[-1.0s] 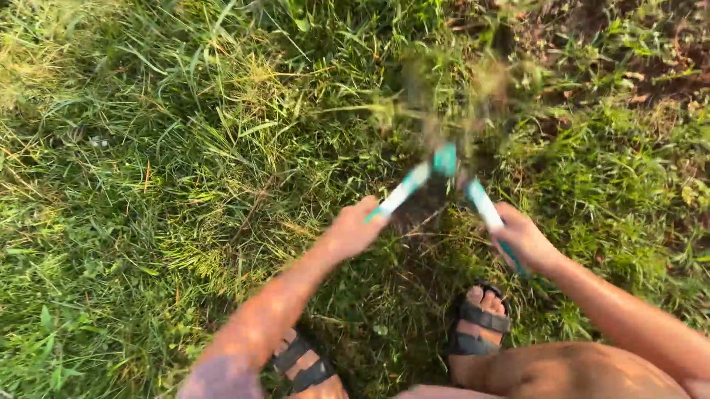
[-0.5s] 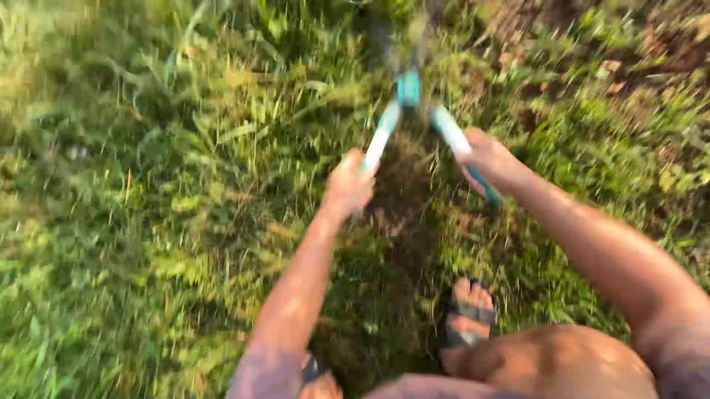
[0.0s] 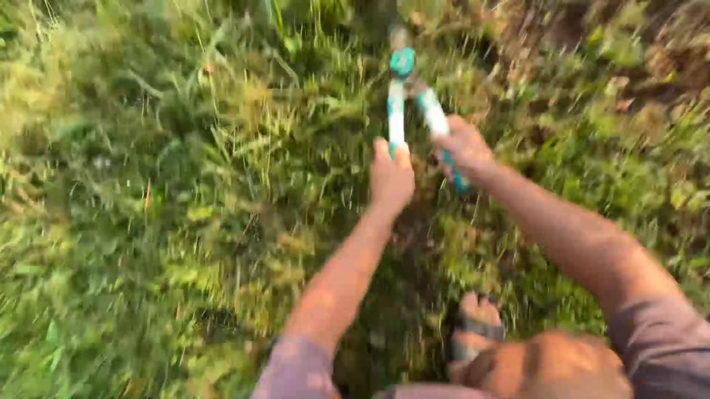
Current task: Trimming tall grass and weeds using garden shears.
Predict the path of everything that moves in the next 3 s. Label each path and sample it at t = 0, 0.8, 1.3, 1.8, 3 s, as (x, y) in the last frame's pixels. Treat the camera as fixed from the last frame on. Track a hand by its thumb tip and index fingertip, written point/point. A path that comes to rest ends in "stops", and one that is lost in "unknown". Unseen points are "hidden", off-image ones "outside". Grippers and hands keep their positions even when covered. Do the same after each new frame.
teal and white garden shears: (402, 63) (365, 244) (317, 187) (253, 147) (338, 71)
left hand: (401, 149)/(395, 151) (297, 299)/(293, 295) (287, 263)/(290, 264) (218, 212)/(224, 212) (336, 148)/(333, 144)
right hand: (438, 138)/(437, 134) (451, 249)/(445, 246) (389, 217)/(389, 218) (324, 181)/(326, 178) (381, 140)/(385, 139)

